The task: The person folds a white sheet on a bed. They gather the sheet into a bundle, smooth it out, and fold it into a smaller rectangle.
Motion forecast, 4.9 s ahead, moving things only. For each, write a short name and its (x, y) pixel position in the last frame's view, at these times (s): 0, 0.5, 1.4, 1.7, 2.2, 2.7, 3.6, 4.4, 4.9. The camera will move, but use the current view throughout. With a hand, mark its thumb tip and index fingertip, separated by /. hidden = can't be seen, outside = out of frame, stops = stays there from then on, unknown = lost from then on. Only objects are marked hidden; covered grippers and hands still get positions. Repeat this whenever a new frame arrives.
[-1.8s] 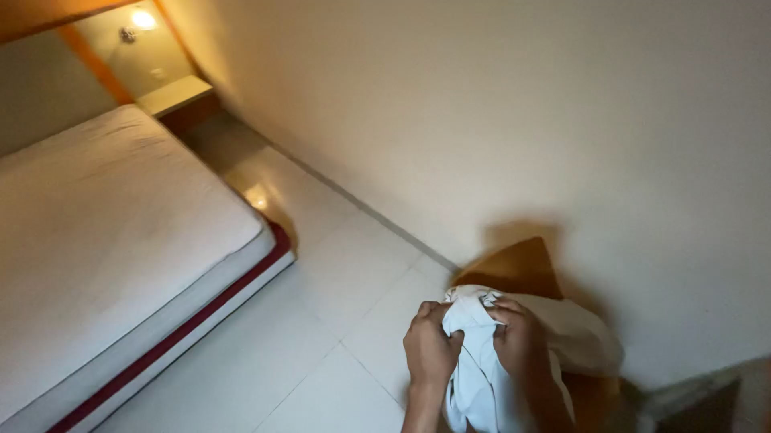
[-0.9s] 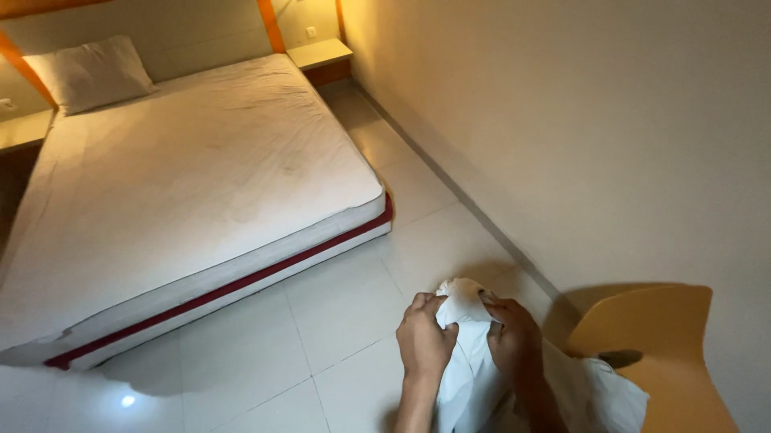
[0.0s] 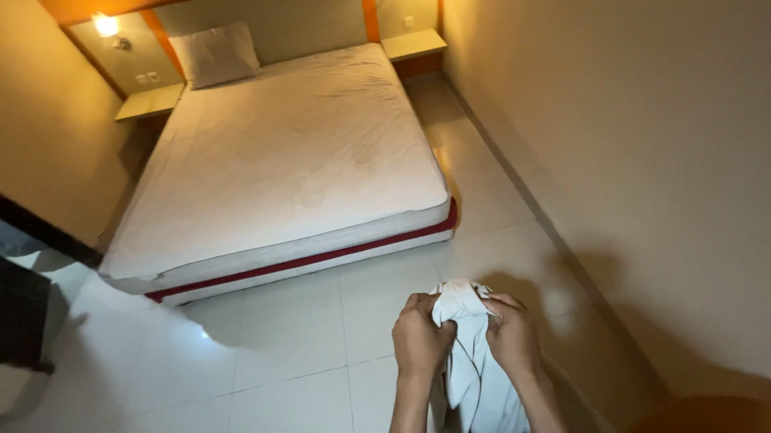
white bed sheet: (471, 355) (413, 322) (315, 306) (310, 300) (331, 275) (337, 263) (298, 242) (297, 222) (276, 207)
left hand: (448, 326)/(442, 298) (390, 295)/(387, 272) (295, 288)/(292, 263) (288, 282)/(280, 259) (307, 257)/(301, 235) (315, 245)/(309, 224) (289, 223)/(285, 206) (284, 204)/(280, 192) (271, 192)/(272, 178)
right hand: (493, 316)/(484, 298) (440, 287)/(433, 275) (351, 280)/(345, 266) (343, 271)/(334, 258) (352, 245)/(340, 234) (358, 238)/(347, 224) (323, 220)/(317, 208) (319, 201)/(313, 191) (292, 190)/(291, 177)

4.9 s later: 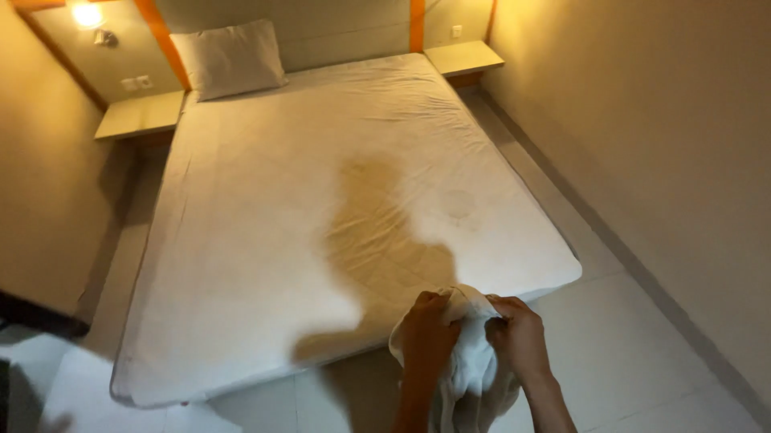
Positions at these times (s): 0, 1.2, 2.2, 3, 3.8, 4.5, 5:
white bed sheet: (470, 355) (474, 334) (474, 332) (469, 316) (429, 262) (380, 226) (371, 263)
left hand: (455, 326)/(447, 299) (465, 277)/(467, 249) (444, 242)/(450, 222) (437, 218)/(444, 199) (362, 143)/(364, 129) (295, 104)/(294, 91) (303, 123)/(303, 114)
right hand: (493, 326)/(483, 301) (501, 286)/(497, 267) (480, 260)/(485, 247) (473, 234)/(474, 220) (391, 146)/(390, 132) (323, 103)/(317, 88) (320, 111)/(316, 102)

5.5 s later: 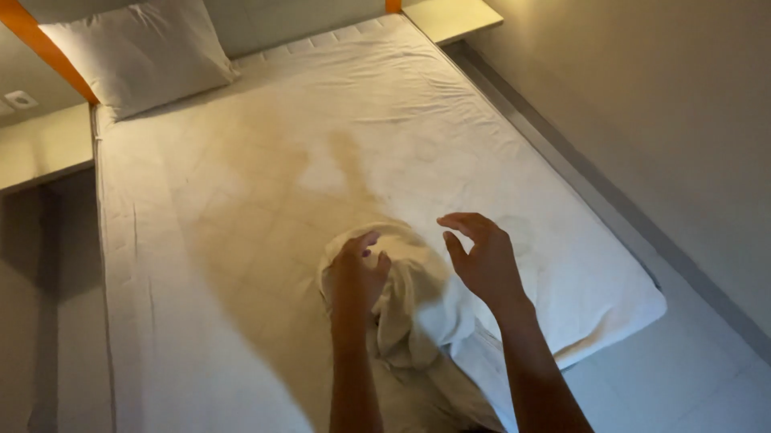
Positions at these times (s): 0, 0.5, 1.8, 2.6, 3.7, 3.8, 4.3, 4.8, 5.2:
left hand: (383, 254)/(375, 234) (447, 328)/(426, 303) outside outside/(593, 419) (584, 353)/(549, 341) (592, 343)/(556, 331) (596, 331)/(562, 324) (457, 309)/(446, 298) (533, 349)/(490, 338)
right hand: (447, 234)/(442, 222) (505, 297)/(497, 282) outside (618, 413)/(590, 388) (579, 330)/(557, 305) (582, 324)/(559, 301) (592, 315)/(570, 296) (472, 295)/(456, 282) (521, 325)/(498, 305)

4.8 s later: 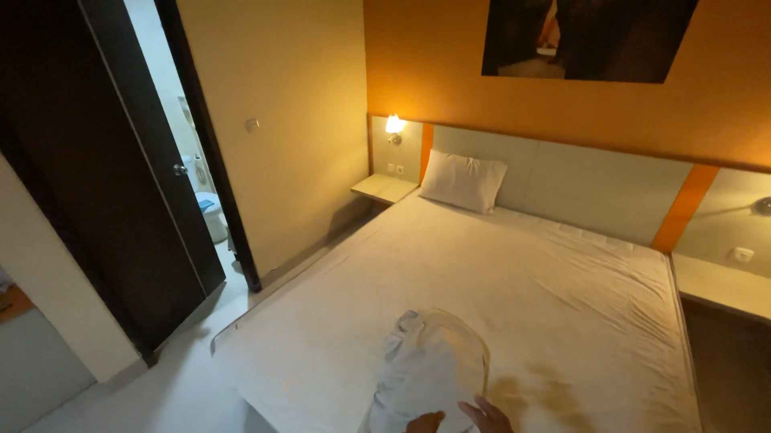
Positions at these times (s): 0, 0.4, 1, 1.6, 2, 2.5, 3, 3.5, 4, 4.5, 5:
left hand: (444, 418)/(449, 409) outside/(427, 416) outside/(479, 422) outside/(484, 412) outside/(474, 421) outside outside/(495, 418) outside/(484, 428) outside/(442, 415) (436, 421)/(416, 404) (424, 413)/(408, 403)
right hand: (463, 423)/(461, 398) outside/(452, 397) outside/(498, 397) outside/(513, 389) outside/(502, 411) outside/(513, 424) outside/(535, 398) (526, 432)/(513, 398) (477, 411)/(465, 384) (452, 396)/(443, 372) (445, 389)/(434, 370)

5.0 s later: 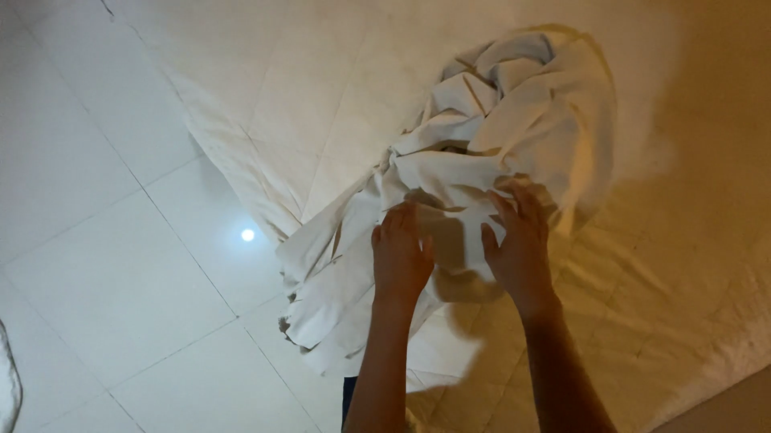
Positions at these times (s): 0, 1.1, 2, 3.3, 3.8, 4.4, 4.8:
white bed sheet: (452, 180) (449, 203) (473, 287) (450, 284) (486, 308) (457, 305) (425, 276)
left hand: (426, 237)/(411, 205) (471, 274)/(480, 262) (531, 423)/(537, 406) (527, 414)/(530, 397) outside/(591, 427) outside/(549, 413) (435, 380)/(428, 360)
right hand: (485, 231)/(490, 192) (528, 264)/(518, 248) (583, 408)/(576, 390) (576, 397)/(565, 377) (642, 419)/(629, 402) (608, 425)/(598, 409) (487, 376)/(481, 355)

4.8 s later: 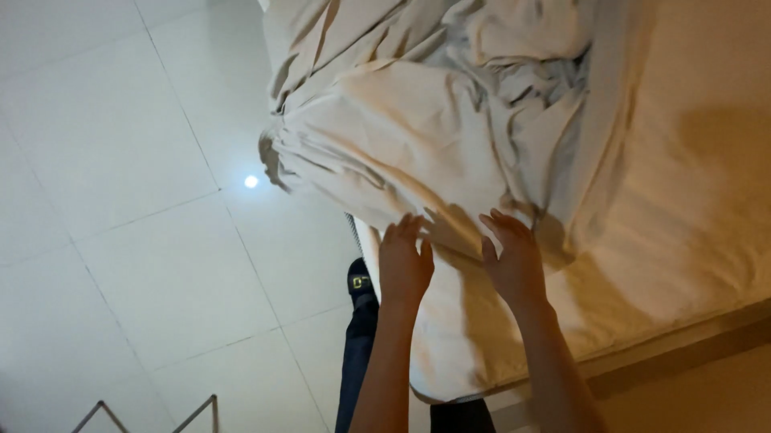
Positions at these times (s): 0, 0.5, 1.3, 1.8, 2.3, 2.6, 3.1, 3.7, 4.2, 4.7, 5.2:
white bed sheet: (440, 108) (423, 136) (452, 150) (455, 179) (455, 183) (461, 185) (455, 188) (467, 185) (471, 193) (482, 210) (468, 201)
left hand: (424, 238)/(421, 217) (427, 199)/(415, 168) (446, 237)/(425, 212) (513, 298)/(486, 270) (515, 309)/(497, 281) (486, 289)/(482, 263) (466, 267)/(455, 239) (472, 274)/(462, 247) (513, 302)/(499, 280) (522, 311)/(498, 285) (489, 285)/(464, 265)
right hand: (485, 241)/(484, 214) (455, 228)/(449, 205) (478, 256)/(467, 238) (543, 301)/(533, 288) (548, 299)/(540, 281) (513, 285)/(511, 264) (485, 265)/(484, 239) (503, 270)/(488, 247) (526, 303)/(519, 275) (534, 303)/(532, 278) (498, 288)/(501, 265)

